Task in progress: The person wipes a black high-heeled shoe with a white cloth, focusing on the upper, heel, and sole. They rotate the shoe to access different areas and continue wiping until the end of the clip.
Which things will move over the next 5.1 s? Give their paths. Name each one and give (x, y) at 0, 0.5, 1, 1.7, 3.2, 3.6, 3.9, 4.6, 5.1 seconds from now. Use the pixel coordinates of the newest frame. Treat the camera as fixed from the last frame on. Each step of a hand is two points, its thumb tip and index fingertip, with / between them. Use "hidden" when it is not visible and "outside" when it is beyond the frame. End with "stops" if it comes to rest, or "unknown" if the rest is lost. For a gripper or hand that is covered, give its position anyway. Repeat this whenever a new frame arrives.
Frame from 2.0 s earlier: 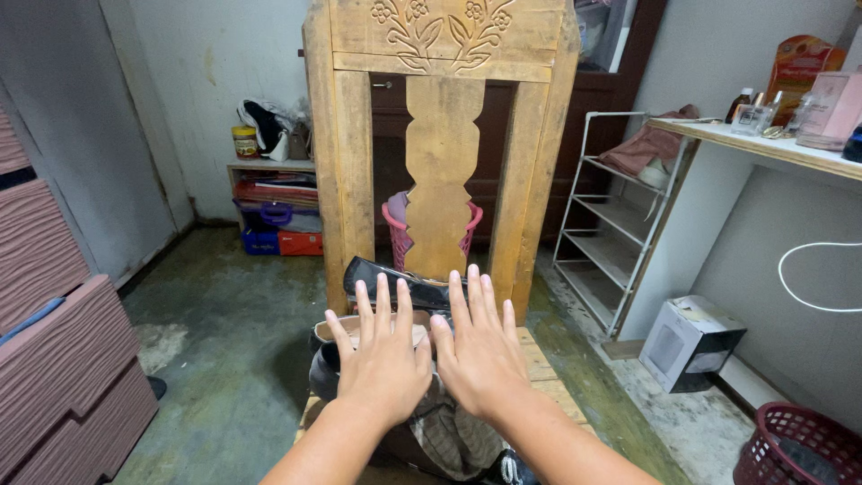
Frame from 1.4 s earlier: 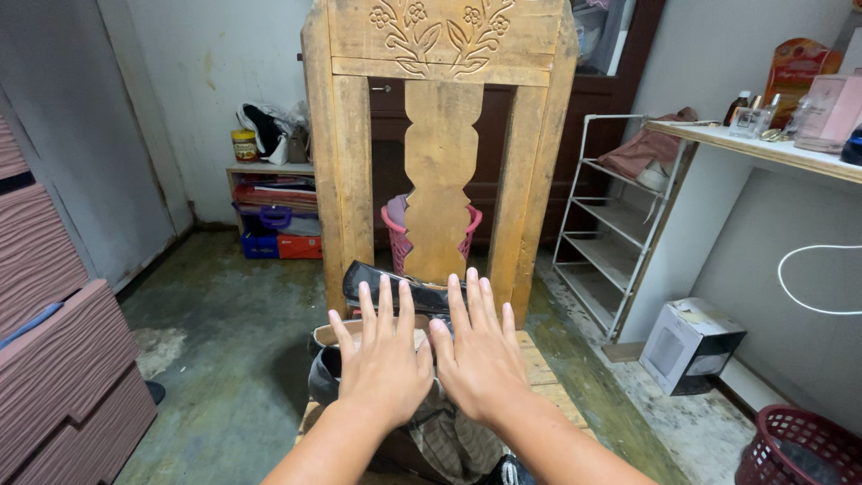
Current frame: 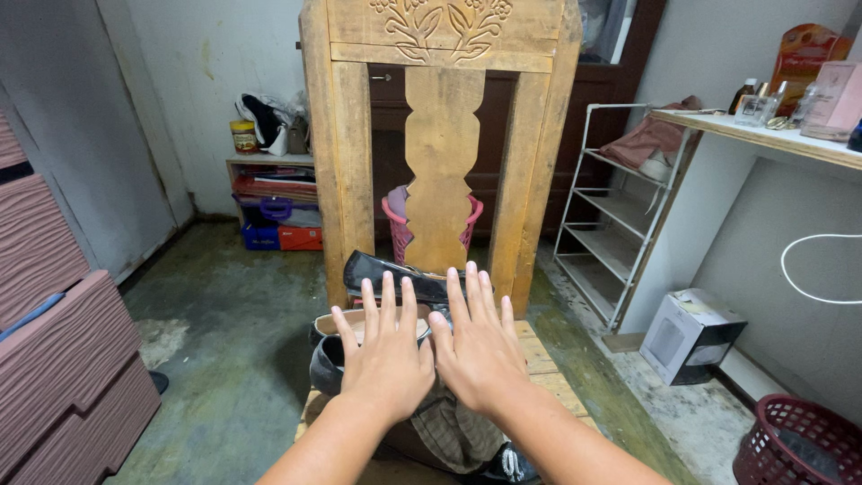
small white wiping cloth: hidden (438, 340) (448, 324) (485, 347) (503, 351) (506, 340) (509, 357) (532, 373) (538, 354)
grey-beige rag: (454, 430) (454, 430) (451, 393) (450, 309) (480, 423) (495, 444) (488, 424) (467, 416) hidden
left hand: (428, 341)/(404, 279) (438, 401)/(433, 372) (426, 337)/(417, 336) (395, 252)/(408, 245) (476, 382)/(467, 377) (495, 454)/(502, 443) (469, 396)/(474, 394) (455, 369)/(453, 344) (473, 466)/(476, 457)
right hand: (436, 317)/(457, 272) (448, 326)/(463, 294) (459, 338)/(457, 348) (482, 348)/(470, 345) (501, 353)/(502, 335) (505, 346)/(502, 325) (514, 361)/(508, 343) (536, 378)/(544, 374) (538, 358)/(547, 347)

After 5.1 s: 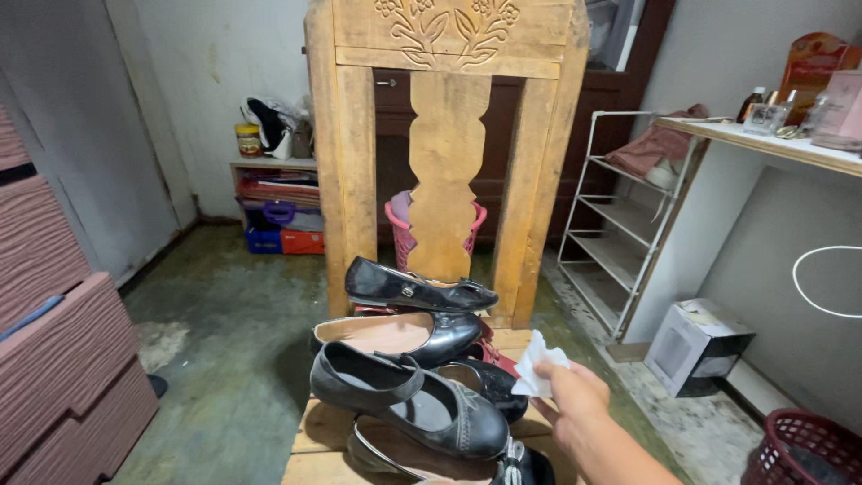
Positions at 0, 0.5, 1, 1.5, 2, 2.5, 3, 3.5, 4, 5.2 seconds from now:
small white wiping cloth: (536, 365) (500, 376) (471, 365) (461, 361) (461, 352) (448, 340) (469, 361) (493, 349) (471, 381) (450, 299)
left hand: (469, 479)/(473, 470) (429, 419)/(433, 390) (437, 368)/(409, 378) (458, 355)/(438, 353) (448, 305)/(451, 339) (431, 332)/(433, 337) (474, 345)/(465, 358) (391, 304)/(381, 294) (357, 307)/(374, 324) (429, 344)/(389, 312)
right hand: (536, 369)/(545, 357) (503, 381)/(508, 359) (481, 360)/(475, 361) (475, 353)/(466, 359) (465, 342)/(458, 341) (489, 323)/(489, 313) (487, 323)/(499, 317) (495, 348)/(494, 343) (474, 379)/(471, 369) (470, 309)/(463, 283)

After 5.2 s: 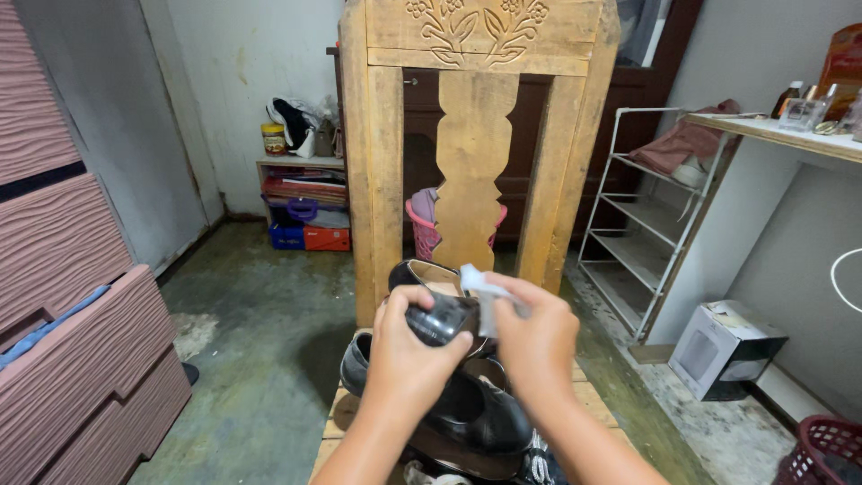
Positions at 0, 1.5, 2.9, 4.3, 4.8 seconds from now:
black shoe with beige lining: (442, 318) (427, 338) (434, 346) (441, 343) (455, 340)
small white wiping cloth: (483, 294) (417, 343) (469, 336) (430, 322) (436, 324)
left hand: (465, 336)/(426, 305) (431, 377)/(379, 322) (436, 394)/(401, 324) (435, 381)/(410, 305) (434, 375)/(414, 303)
right hand: (504, 304)/(497, 279) (445, 377)/(423, 348) (493, 374)/(465, 331) (459, 364)/(428, 325) (463, 371)/(435, 330)

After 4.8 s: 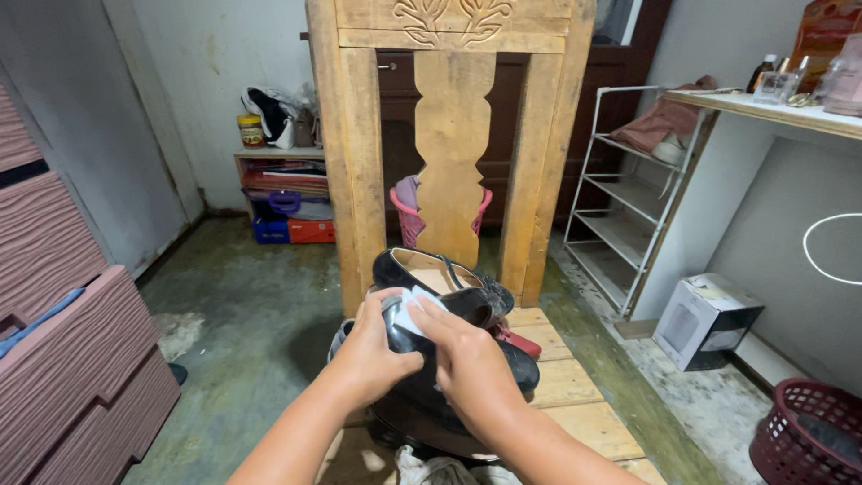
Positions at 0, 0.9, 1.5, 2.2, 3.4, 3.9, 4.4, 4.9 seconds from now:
small white wiping cloth: (418, 309) (436, 305) (418, 313) (465, 310) (489, 303) (491, 304) (476, 302) (488, 302)
left hand: (419, 360)/(395, 289) (427, 368)/(402, 294) (418, 385)/(406, 310) (424, 376)/(393, 308) (397, 367)/(386, 325) (397, 370)/(406, 329) (403, 373)/(387, 322) (403, 371)/(386, 321)
right hand: (448, 354)/(417, 314) (455, 334)/(422, 301) (449, 340)/(421, 311) (497, 348)/(465, 301) (509, 335)/(488, 298) (512, 336)/(493, 301) (503, 334)/(473, 289) (494, 331)/(475, 300)

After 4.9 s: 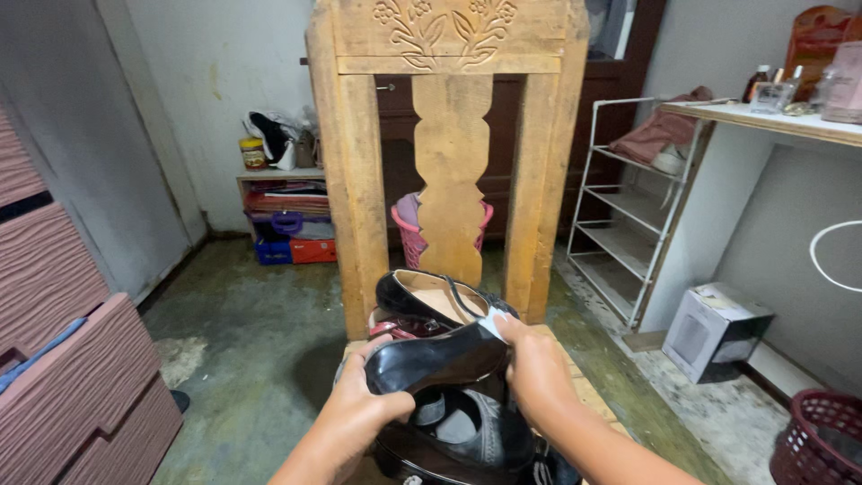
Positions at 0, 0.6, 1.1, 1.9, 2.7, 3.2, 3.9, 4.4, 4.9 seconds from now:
black shoe with beige lining: (436, 360) (440, 361) (440, 358) (440, 360) (452, 341) (448, 334) (447, 339) (453, 350) (462, 350)
small white wiping cloth: (494, 322) (507, 326) (511, 329) (451, 336) (500, 291) (484, 315) (514, 288) (530, 297) (550, 297)
left hand: (410, 396)/(392, 344) (406, 403)/(392, 338) (404, 394)/(393, 346) (407, 399)/(393, 341) (391, 379)/(378, 343) (386, 385)/(383, 343) (399, 389)/(386, 333) (401, 393)/(394, 334) (393, 385)/(387, 343)
right hand: (502, 352)/(481, 321) (523, 353)/(502, 315) (536, 361)/(512, 324) (484, 361)/(451, 332) (515, 327)/(493, 283) (500, 355)/(471, 311) (539, 314)/(529, 276) (547, 323)/(538, 291) (568, 324)/(549, 290)

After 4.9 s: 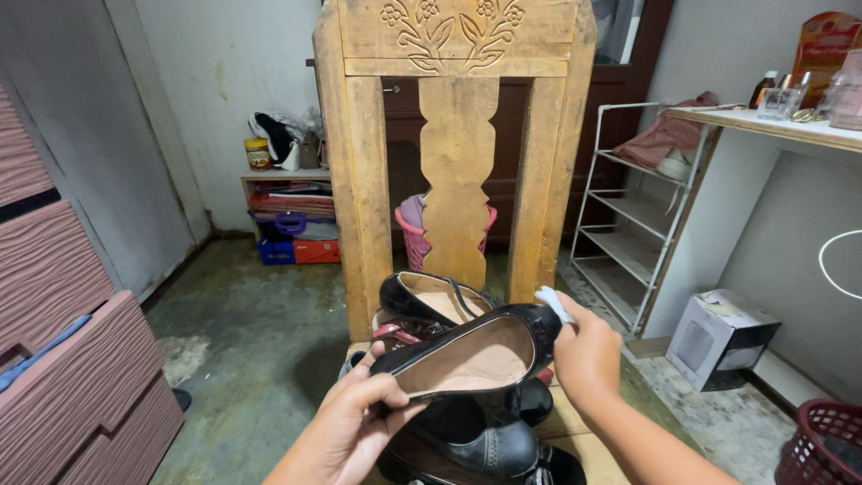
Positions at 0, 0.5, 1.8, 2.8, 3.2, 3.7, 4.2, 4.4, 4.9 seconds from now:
black shoe with beige lining: (465, 356) (453, 343) (468, 334) (471, 335) (466, 333) (461, 328) (474, 321) (471, 321) (469, 296)
small white wiping cloth: (554, 303) (501, 316) (534, 282) (543, 281) (505, 299) (479, 330) (479, 308) (477, 309) (442, 323)
left hand: (395, 389)/(389, 346) (388, 376)/(409, 350) (411, 363)/(451, 359) (410, 374)/(437, 356) (411, 366)/(435, 335) (410, 350)/(419, 334) (433, 325)/(461, 319) (436, 320)/(464, 314) (429, 301)/(459, 302)
right hand: (571, 331)/(553, 296) (524, 343)/(515, 302) (552, 305)/(543, 267) (563, 299)/(554, 267) (527, 310)/(517, 281) (501, 352)/(491, 315) (503, 339)/(498, 295) (503, 344)/(493, 295) (453, 363)/(454, 324)

